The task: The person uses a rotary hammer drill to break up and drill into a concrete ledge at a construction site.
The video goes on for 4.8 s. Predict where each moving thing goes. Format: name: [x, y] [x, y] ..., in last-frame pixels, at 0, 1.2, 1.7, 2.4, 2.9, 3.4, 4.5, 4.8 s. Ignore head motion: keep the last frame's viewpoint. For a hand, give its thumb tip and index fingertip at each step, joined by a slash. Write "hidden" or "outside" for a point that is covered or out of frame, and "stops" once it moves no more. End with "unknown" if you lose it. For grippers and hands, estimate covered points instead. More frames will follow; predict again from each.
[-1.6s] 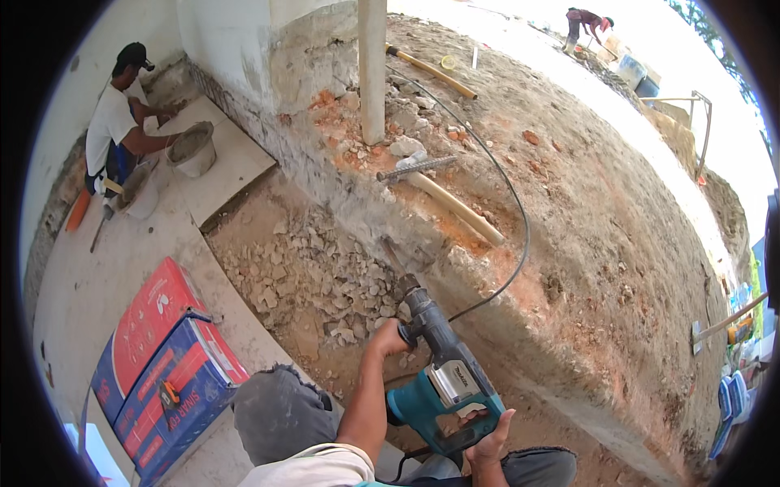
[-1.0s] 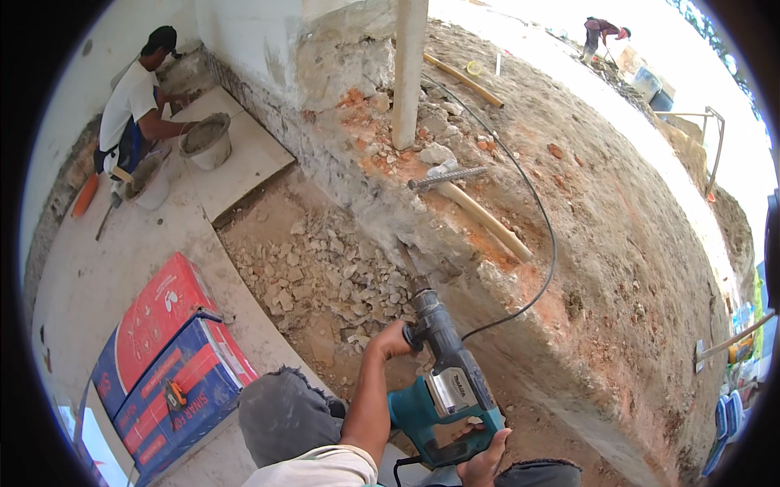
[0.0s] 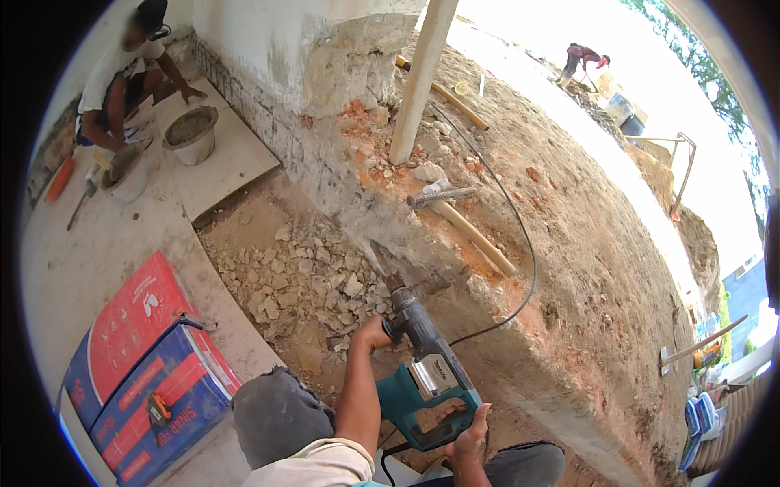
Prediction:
teal and black rotary hammer drill: [429, 375] [477, 418] [468, 408] [464, 403] [463, 400] [463, 395] [459, 409] [455, 412]
left hand: [397, 340]/[391, 332] [431, 380]/[427, 371] [423, 372]/[418, 369] [427, 370]/[417, 364] [423, 364]/[413, 354] [425, 360]/[414, 351] [432, 372]/[420, 359] [428, 373]/[416, 361]
right hand: [490, 405]/[464, 410] [532, 441]/[504, 447] [523, 433]/[496, 438] [523, 430]/[494, 434] [525, 425]/[497, 430] [525, 421]/[498, 424] [522, 443]/[495, 443] [521, 445]/[492, 444]

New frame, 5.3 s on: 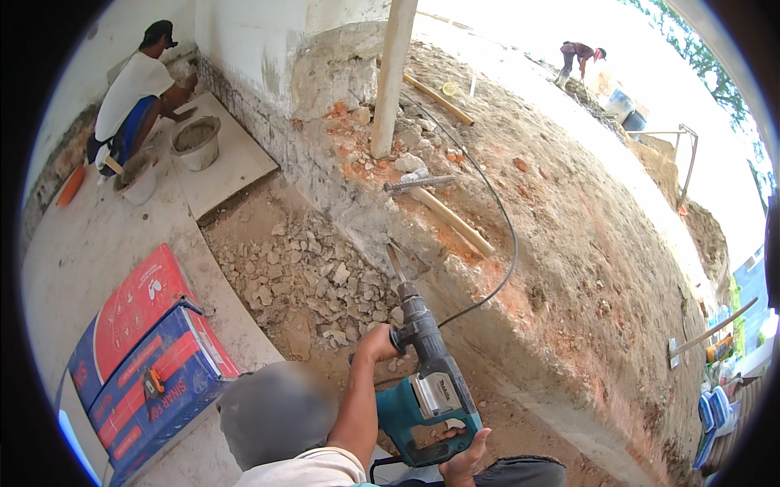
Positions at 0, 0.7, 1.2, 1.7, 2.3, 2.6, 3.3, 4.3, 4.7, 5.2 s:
teal and black rotary hammer drill: [430, 390] [422, 379] [419, 374] [422, 370] [428, 362] [425, 358] [414, 370] [406, 378] [423, 385] [424, 391]
left hand: [405, 357]/[396, 345] [403, 351]/[401, 334] [399, 346]/[397, 328] [399, 343]/[399, 324] [400, 336]/[392, 319] [401, 331]/[393, 314] [391, 347]/[385, 333] [368, 350]/[363, 345] [382, 355]/[379, 355] [397, 363]/[393, 364]
right hand: [491, 429]/[463, 427] [472, 425]/[452, 424] [471, 418]/[450, 416] [477, 409]/[455, 408] [485, 390]/[463, 393] [482, 384]/[462, 386] [465, 385]/[455, 388] [468, 394]/[453, 401] [490, 389]/[479, 393] [472, 415]/[468, 412]

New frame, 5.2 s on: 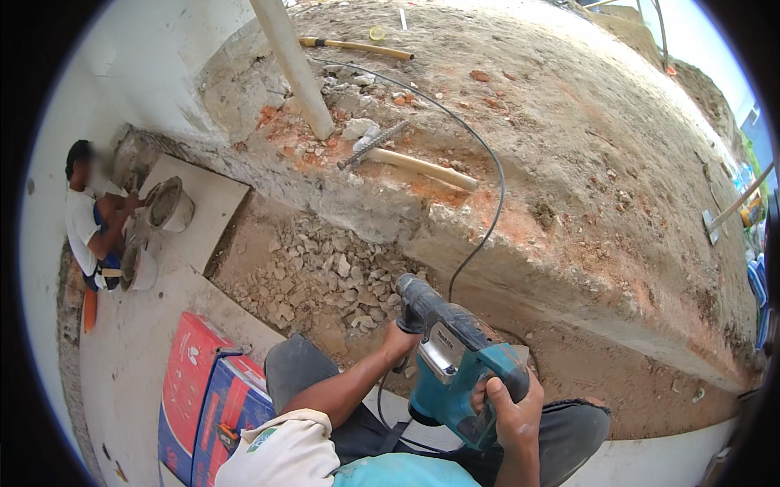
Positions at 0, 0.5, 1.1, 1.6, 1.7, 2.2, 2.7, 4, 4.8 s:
teal and black rotary hammer drill: [453, 353] [409, 328] [373, 270] [361, 241] [363, 240] [362, 234] [381, 226] [369, 326] [402, 291]
left hand: [426, 326]/[424, 328] [411, 300]/[414, 300] [409, 261]/[421, 259] [399, 242]/[417, 235] [401, 241]/[419, 235] [394, 235]/[419, 229] [408, 233]/[425, 232] [394, 297]/[400, 289] [402, 276]/[411, 277]
right hand: [492, 381]/[494, 372] [350, 348]/[398, 353] [264, 215]/[306, 238] [263, 173]/[309, 190] [265, 176]/[310, 191] [281, 168]/[322, 184] [295, 156]/[337, 175] [288, 345]/[341, 356] [358, 254]/[391, 270]

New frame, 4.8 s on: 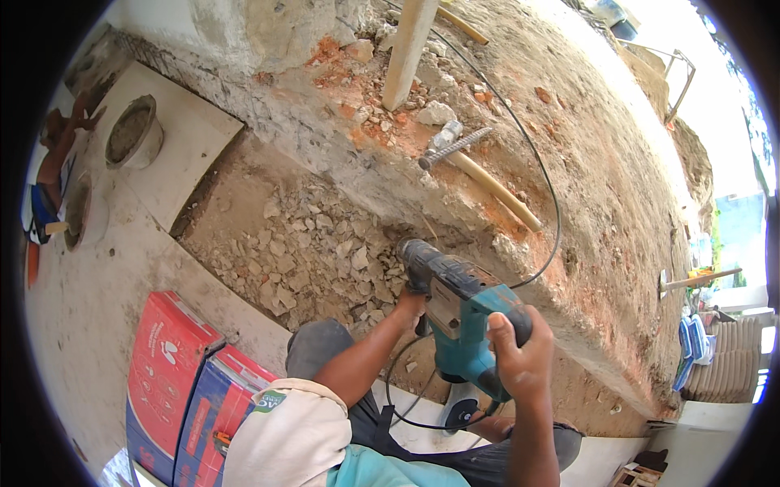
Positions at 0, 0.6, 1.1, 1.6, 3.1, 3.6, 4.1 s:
teal and black rotary hammer drill: [461, 317] [454, 380] [443, 372] [440, 349] [459, 291] [458, 281] [464, 268]
left hand: [431, 281]/[435, 280] [435, 322]/[437, 311] [436, 317]/[437, 298] [428, 297]/[433, 279] [444, 261]/[444, 250] [437, 252]/[442, 249] [441, 248]/[442, 240]
right hand: [492, 317]/[502, 326] [479, 473]/[486, 440] [437, 482]/[460, 441] [404, 449]/[454, 416] [471, 319]/[503, 327] [490, 283]/[507, 302] [497, 245]/[509, 269]

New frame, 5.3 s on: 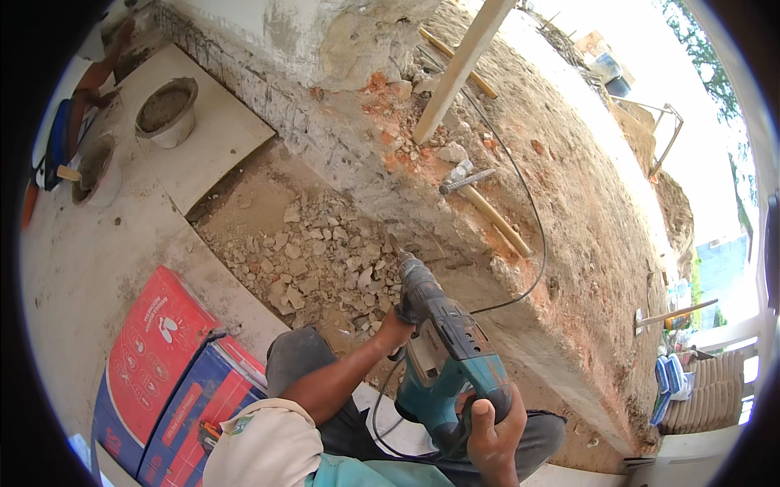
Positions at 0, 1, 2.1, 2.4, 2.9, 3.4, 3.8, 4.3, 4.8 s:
teal and black rotary hammer drill: [445, 353] [445, 385] [451, 358] [446, 362] [455, 365] [463, 326] [456, 313] [405, 277] [446, 290]
left hand: [417, 323]/[420, 316] [429, 345]/[414, 336] [416, 323]/[407, 320] [406, 324]/[394, 319] [426, 320]/[417, 317] [429, 293]/[431, 291] [426, 279]/[427, 274] [421, 264]/[424, 264] [408, 270]/[407, 277]
right hand: [476, 402]/[479, 393] [506, 428]/[477, 419] [523, 378]/[494, 381] [518, 387]/[486, 383] [519, 416]/[495, 400] [521, 352]/[509, 355] [489, 336]/[498, 338] [379, 302]/[427, 296] [497, 265]/[487, 286]

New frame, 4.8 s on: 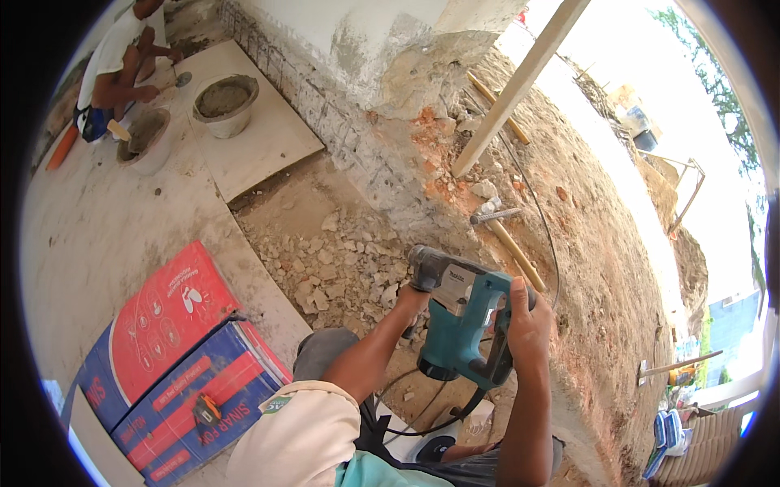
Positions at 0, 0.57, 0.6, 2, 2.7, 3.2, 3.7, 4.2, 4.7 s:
teal and black rotary hammer drill: [466, 310] [464, 376] [464, 378] [441, 377] [440, 369] [440, 362] [449, 374] [436, 360] [430, 356]
left hand: [431, 293]/[429, 299] [441, 342]/[428, 335] [442, 343]/[429, 336] [412, 336]/[404, 328] [405, 331]/[397, 327] [408, 325]/[399, 318] [416, 336]/[410, 330] [404, 320]/[397, 314] [394, 320]/[389, 315]
right hand: [516, 282]/[505, 303] [540, 404]/[511, 405] [539, 408]/[510, 408] [492, 409]/[466, 406] [493, 398]/[468, 394] [494, 389]/[467, 388] [496, 402]/[472, 402] [486, 388]/[462, 385] [478, 384]/[454, 386]

